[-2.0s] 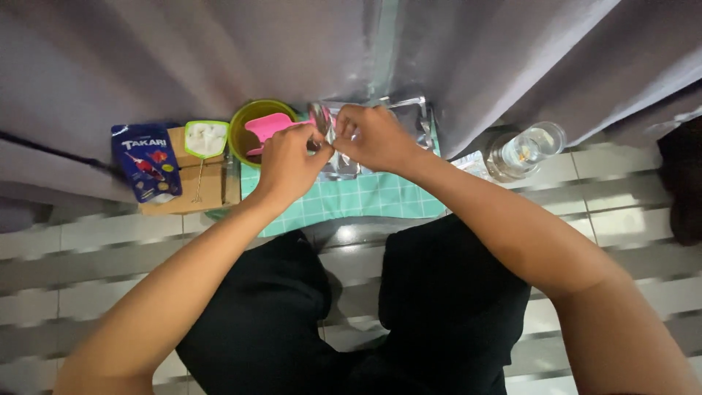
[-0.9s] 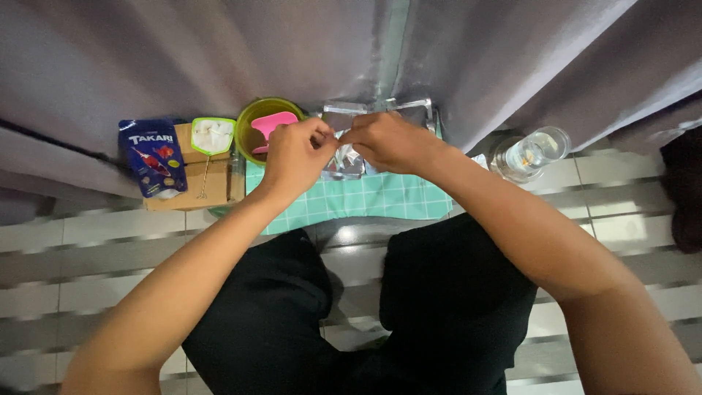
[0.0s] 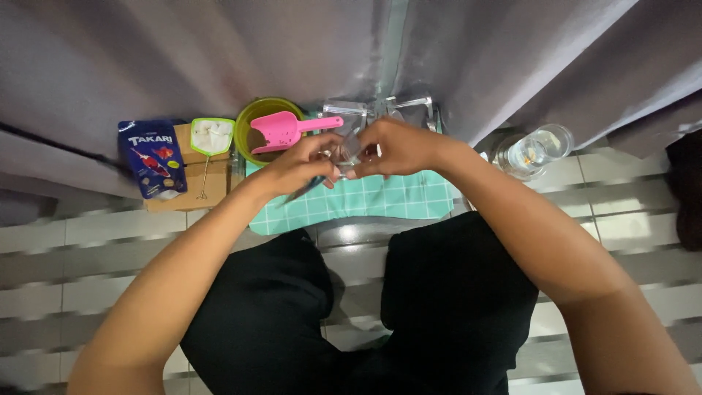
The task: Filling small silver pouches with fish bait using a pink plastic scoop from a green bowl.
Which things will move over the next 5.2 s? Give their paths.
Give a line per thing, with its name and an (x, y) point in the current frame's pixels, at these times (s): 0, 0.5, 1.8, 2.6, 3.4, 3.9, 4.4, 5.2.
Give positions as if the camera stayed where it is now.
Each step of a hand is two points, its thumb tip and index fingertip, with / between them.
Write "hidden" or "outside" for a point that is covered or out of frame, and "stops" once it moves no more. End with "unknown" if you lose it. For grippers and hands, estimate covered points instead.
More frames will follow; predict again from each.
small silver and clear pouch: (329, 165) (319, 167) (333, 150) (327, 139) (341, 147) stops
left hand: (337, 174)/(349, 153) (327, 163)/(350, 150) (331, 184)/(335, 115) (337, 176)/(328, 96) (356, 175)/(348, 105) (359, 168)/(351, 104) (346, 166)/(346, 105) (355, 169)/(346, 114)
right hand: (356, 176)/(367, 171) (356, 149)/(352, 143) (358, 187)/(361, 161) (354, 130)/(354, 118) (360, 144)/(354, 142) (348, 138)/(352, 142) (351, 138)/(368, 144) (356, 134)/(374, 138)

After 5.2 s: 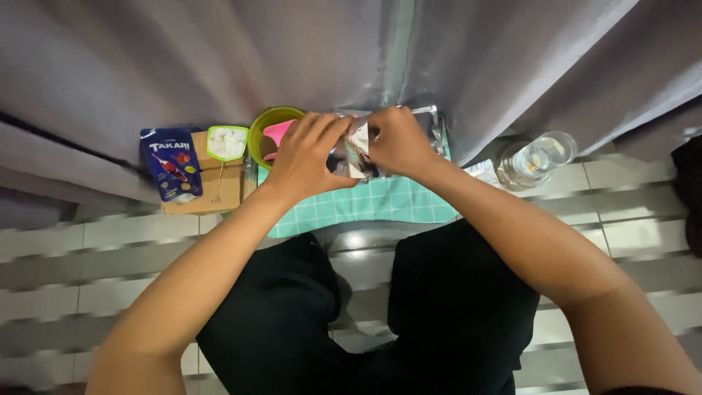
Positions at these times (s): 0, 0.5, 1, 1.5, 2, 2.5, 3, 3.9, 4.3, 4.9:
small silver and clear pouch: (351, 150) (352, 148) (339, 145) (341, 155) (342, 151) (343, 145) (336, 148) (344, 149) (338, 144) (301, 160)
left hand: (361, 173)/(352, 120) (361, 172)/(354, 116) (349, 167)/(343, 112) (354, 178)/(347, 120) (361, 175)/(351, 112) (353, 163)/(341, 108) (352, 164)/(339, 114) (366, 174)/(351, 106) (358, 168)/(342, 106) (317, 186)/(303, 127)
right hand: (361, 139)/(379, 143) (366, 138)/(388, 146) (363, 145)/(366, 137) (359, 146)/(358, 139) (363, 145)/(360, 144) (370, 133)/(369, 139) (360, 135)/(361, 137) (361, 134)/(373, 143) (361, 132)/(360, 134) (341, 142)/(337, 107)

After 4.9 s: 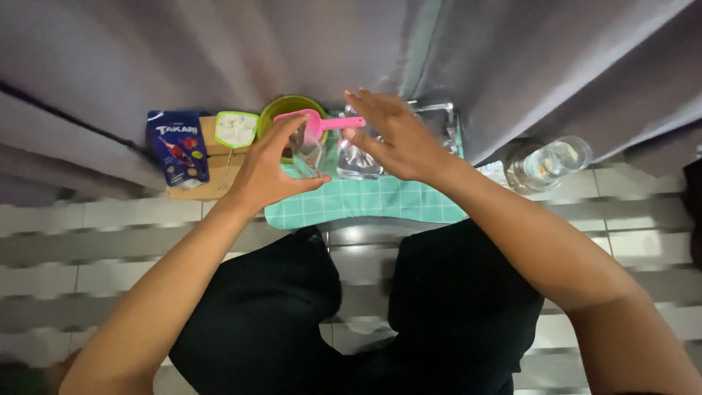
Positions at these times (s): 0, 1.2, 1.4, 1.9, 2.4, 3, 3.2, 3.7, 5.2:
small silver and clear pouch: (307, 151) (278, 164) stops
pink plastic scoop: (310, 124) (322, 109) (326, 102) (328, 100) (309, 112) (320, 110) (323, 108) (315, 112) (341, 109)
left hand: (322, 179)/(310, 117) (303, 189)/(275, 124) (307, 189)/(280, 122) (307, 188)/(282, 127) (308, 187)/(283, 126) (311, 190)/(286, 125) (311, 189)/(285, 122) (311, 188)/(284, 123) (310, 191)/(283, 128)
right hand: (348, 136)/(347, 99) (358, 121)/(350, 113) (363, 112)/(354, 107) (368, 109)/(365, 102) (344, 124)/(340, 116) (350, 117)/(356, 113) (353, 116)/(356, 112) (349, 122)/(336, 115) (382, 130)/(375, 108)

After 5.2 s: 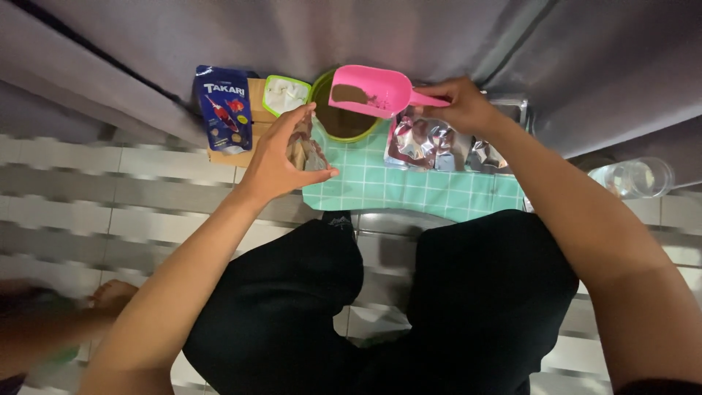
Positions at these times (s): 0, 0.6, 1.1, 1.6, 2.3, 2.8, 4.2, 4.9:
small silver and clear pouch: (307, 146) (307, 146) (309, 145) (313, 137) (329, 130) (328, 129) (333, 131) (335, 132)
pink plastic scoop: (378, 92) (377, 94) (377, 97) (385, 91) (399, 92) (398, 108) stops
left hand: (334, 174)/(316, 105) (331, 174)/(314, 105) (334, 173)/(316, 105) (335, 166)/(319, 100) (346, 163)/(336, 98) (346, 164)/(340, 101) (351, 167)/(346, 107) (353, 166)/(348, 106)
right hand: (418, 119)/(413, 95) (417, 119)/(415, 94) (418, 119)/(414, 95) (428, 119)/(426, 92) (463, 105)/(455, 93) (453, 107)/(452, 100) (443, 100)/(443, 100) (447, 104)/(444, 98)

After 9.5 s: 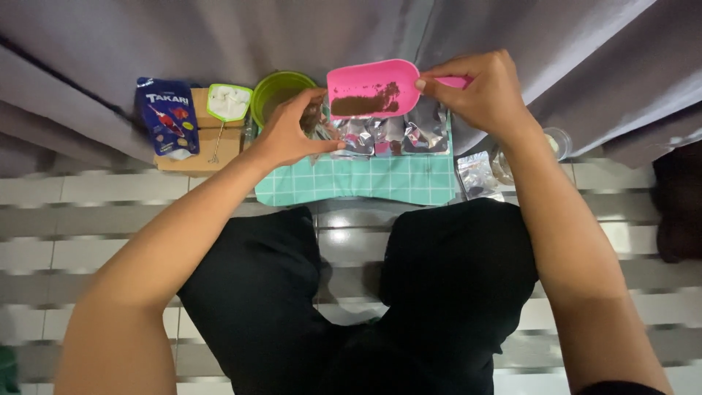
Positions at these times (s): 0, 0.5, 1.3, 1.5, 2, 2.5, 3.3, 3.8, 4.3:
right hand: (424, 84)/(427, 67) (421, 94)/(421, 83) (420, 96)/(421, 87) (423, 91)/(422, 78) stops

